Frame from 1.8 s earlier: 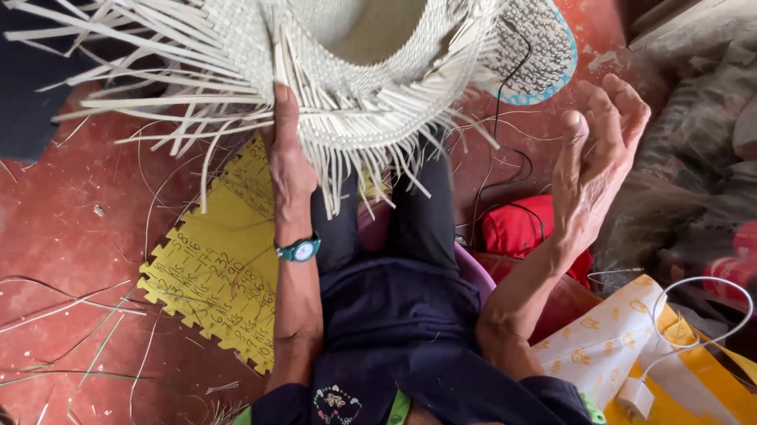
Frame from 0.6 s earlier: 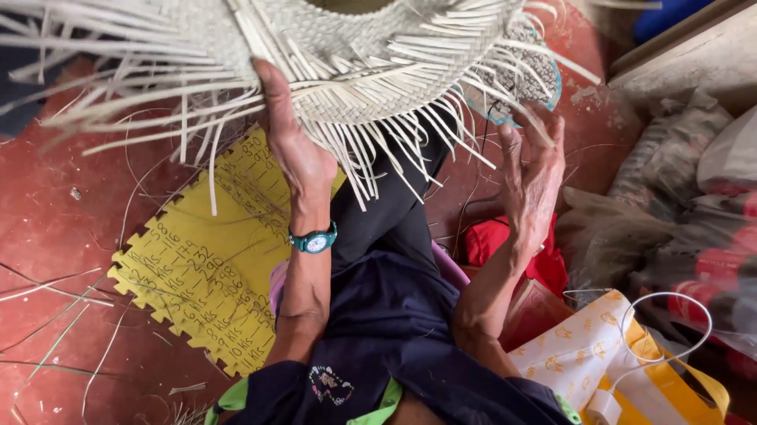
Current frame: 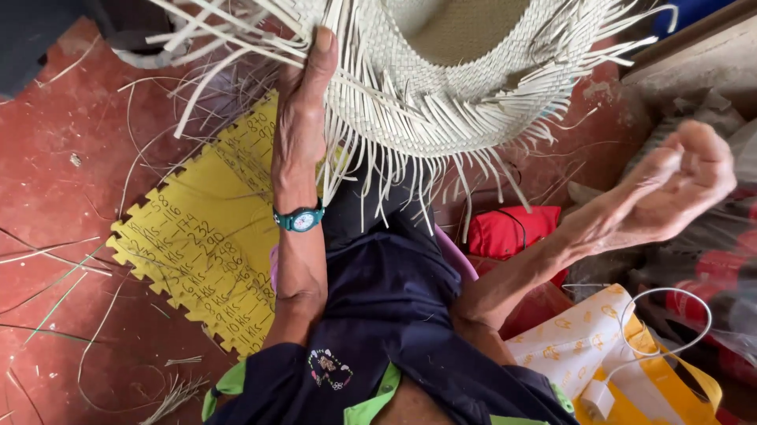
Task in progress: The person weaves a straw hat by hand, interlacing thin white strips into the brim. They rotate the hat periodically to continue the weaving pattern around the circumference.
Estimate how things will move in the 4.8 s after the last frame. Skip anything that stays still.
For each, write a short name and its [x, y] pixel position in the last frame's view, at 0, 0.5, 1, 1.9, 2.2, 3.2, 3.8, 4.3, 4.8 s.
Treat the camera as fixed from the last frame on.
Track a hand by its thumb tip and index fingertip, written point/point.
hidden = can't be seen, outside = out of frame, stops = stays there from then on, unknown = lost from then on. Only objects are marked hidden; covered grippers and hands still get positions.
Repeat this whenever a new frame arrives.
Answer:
partly woven white straw hat: [450, 41] [441, 53] [478, 34] [528, 85] [523, 82] [505, 79] [514, 77] [498, 66] [499, 64]
left hand: [320, 50]/[318, 22] [311, 64]/[309, 26] [338, 60]/[360, 46] [396, 74]/[412, 84] [381, 93]/[388, 108] [366, 100]/[363, 95] [398, 96]/[389, 95] [390, 91]/[382, 98] [378, 94]/[377, 90]
right hand: [667, 152]/[683, 134] [461, 79]/[463, 65] [420, 107]/[422, 90] [426, 90]/[454, 64] [419, 91]/[451, 63] [408, 93]/[442, 68] [456, 86]/[481, 61] [396, 100]/[381, 67] [398, 89]/[402, 69]

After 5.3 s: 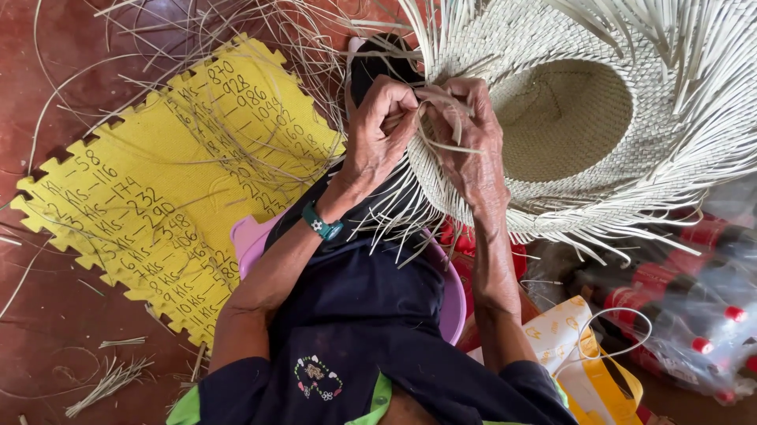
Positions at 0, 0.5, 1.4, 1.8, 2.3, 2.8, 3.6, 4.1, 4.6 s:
partly woven white straw hat: [574, 116] [569, 113] [567, 125] [566, 127] [561, 127] [555, 123] [558, 137] [556, 140] [549, 138]
left hand: [413, 109]/[412, 114] [409, 104]/[410, 105] [414, 109]/[401, 112] [408, 115]/[401, 112] [408, 127]/[398, 126] [359, 197]/[352, 203] [416, 120]/[413, 122] [422, 142]/[423, 140] [413, 144]/[422, 133]
right hand: [430, 108]/[424, 88] [426, 129]/[425, 119] [423, 138]/[428, 124] [422, 121]/[432, 107] [424, 113]/[428, 107] [427, 112]/[422, 106] [433, 138]/[433, 133] [431, 169]/[437, 167] [425, 153]/[437, 141]

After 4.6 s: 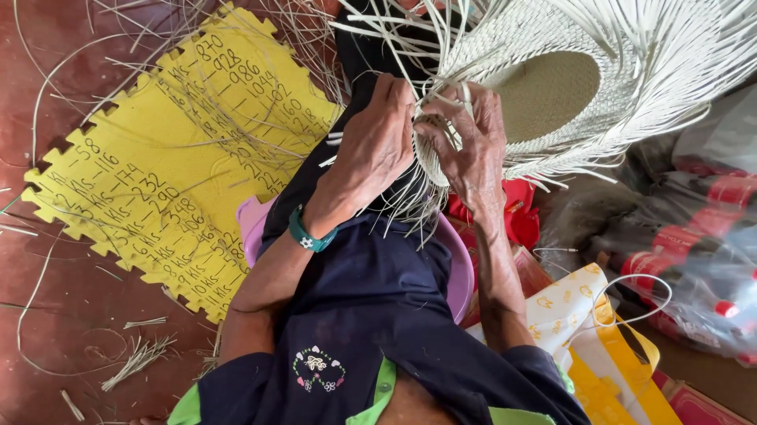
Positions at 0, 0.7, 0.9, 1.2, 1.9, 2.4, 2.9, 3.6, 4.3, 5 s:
partly woven white straw hat: [556, 92] [582, 138] [573, 163] [549, 147] [551, 124] [586, 129] [579, 118] [591, 140] [588, 140] [587, 145]
left hand: [404, 110]/[412, 96] [431, 151]/[430, 161] [398, 138]/[398, 151] [389, 119]/[388, 124] [416, 122]/[413, 123] [386, 123]/[389, 120] [383, 109]/[383, 103] [392, 115]/[395, 115] [380, 112]/[387, 113] [389, 120]/[393, 118]
right hand: [418, 119]/[430, 104] [445, 160]/[454, 150] [414, 171]/[422, 153] [414, 142]/[416, 135] [452, 111]/[442, 105] [432, 160]/[430, 144] [404, 119]/[402, 106] [397, 129]/[411, 123] [393, 124]/[403, 123] [403, 98]/[408, 108]

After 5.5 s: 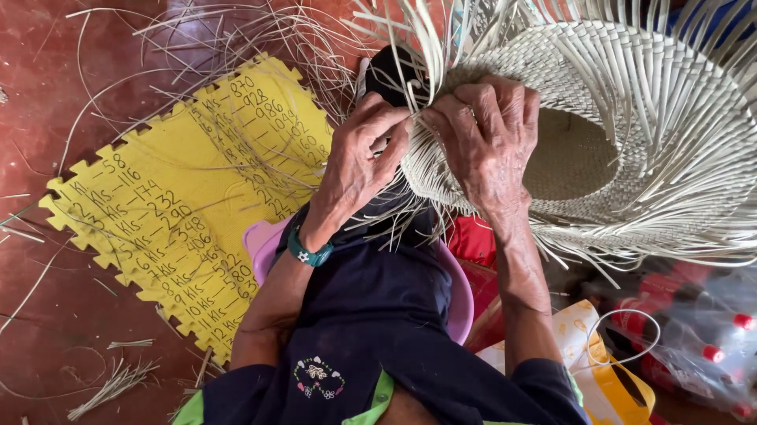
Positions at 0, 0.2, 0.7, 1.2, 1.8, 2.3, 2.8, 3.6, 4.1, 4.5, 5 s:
partly woven white straw hat: [576, 145] [573, 145] [573, 137] [572, 148] [563, 140] [565, 139] [557, 145] [560, 136] [563, 136] [565, 132] [557, 140]
left hand: [410, 126]/[414, 121] [396, 123]/[403, 118] [403, 121]/[406, 117] [401, 117]/[406, 115] [396, 117]/[393, 125] [396, 125]/[397, 113] [392, 122]/[400, 120] [394, 124]/[403, 118] [405, 126]/[409, 119] [403, 121]/[409, 114] [390, 111]/[390, 115]
right hand: [422, 106]/[442, 99] [415, 110]/[436, 101] [417, 87]/[439, 90] [482, 130]/[426, 101] [409, 107]/[403, 99] [412, 106]/[407, 101] [408, 135]/[399, 127] [412, 111]/[410, 112] [424, 109]/[409, 102] [421, 106]/[430, 81] [413, 140]/[409, 140]

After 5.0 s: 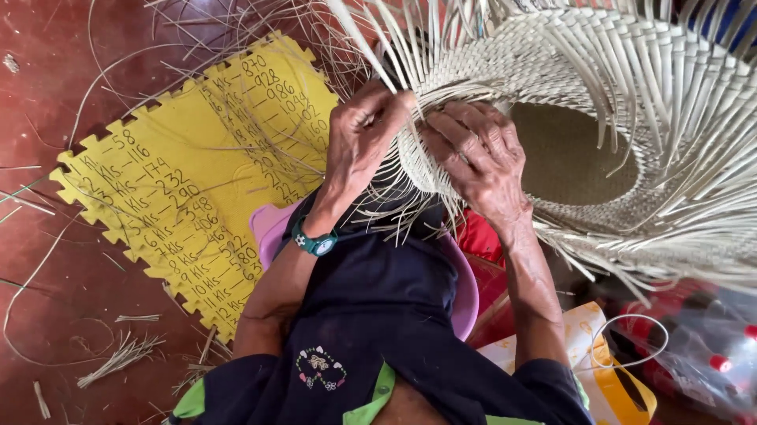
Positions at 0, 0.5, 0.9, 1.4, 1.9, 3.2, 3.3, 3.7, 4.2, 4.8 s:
left hand: [406, 105]/[406, 109] [412, 120]/[407, 113] [415, 120]/[408, 108] [418, 112]/[402, 112] [387, 114]/[392, 110] [406, 119]/[407, 125] [408, 119]/[406, 126] [411, 121]/[408, 125] [414, 119]/[418, 115] [419, 113]/[415, 115]
right hand: [429, 138]/[425, 137] [431, 122]/[416, 99] [434, 113]/[422, 111] [432, 127]/[429, 120] [405, 155]/[411, 132] [413, 122]/[422, 120] [409, 126]/[424, 120] [428, 116]/[432, 115] [427, 103]/[436, 102] [434, 108]/[428, 91]

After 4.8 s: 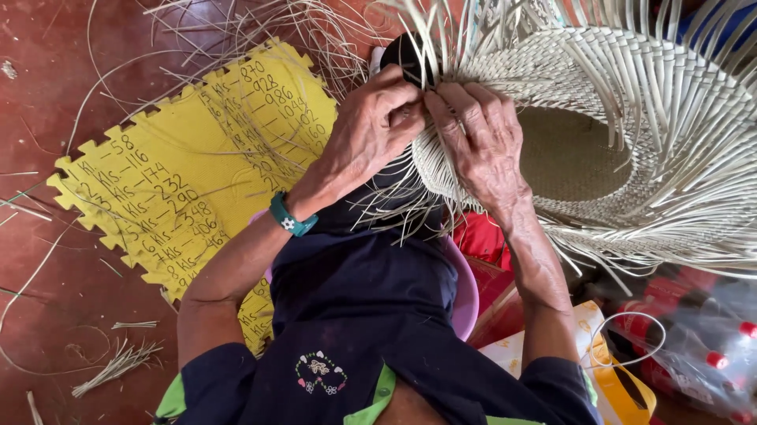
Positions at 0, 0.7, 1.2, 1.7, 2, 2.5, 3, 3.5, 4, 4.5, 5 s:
partly woven white straw hat: [583, 148] [578, 137] [576, 140] [577, 139] [580, 139] [584, 138] [583, 137] [578, 122] [582, 92] [588, 96] [580, 113]
left hand: [423, 110]/[419, 112] [415, 114]/[418, 113] [419, 111]/[420, 114] [420, 104]/[419, 105] [419, 109]/[425, 108] [427, 113]/[430, 107] [419, 98]/[422, 95] [435, 96]/[420, 108] [459, 95]/[450, 90] [465, 112]/[462, 92] [455, 95]/[452, 102]
right hand: [438, 105]/[433, 87] [425, 103]/[421, 95] [433, 111]/[426, 97] [431, 113]/[426, 107] [438, 124]/[429, 111] [439, 86]/[453, 75] [451, 83]/[450, 82] [439, 103]/[438, 98] [488, 98]/[466, 95] [482, 95]/[470, 93] [459, 129]/[472, 115]

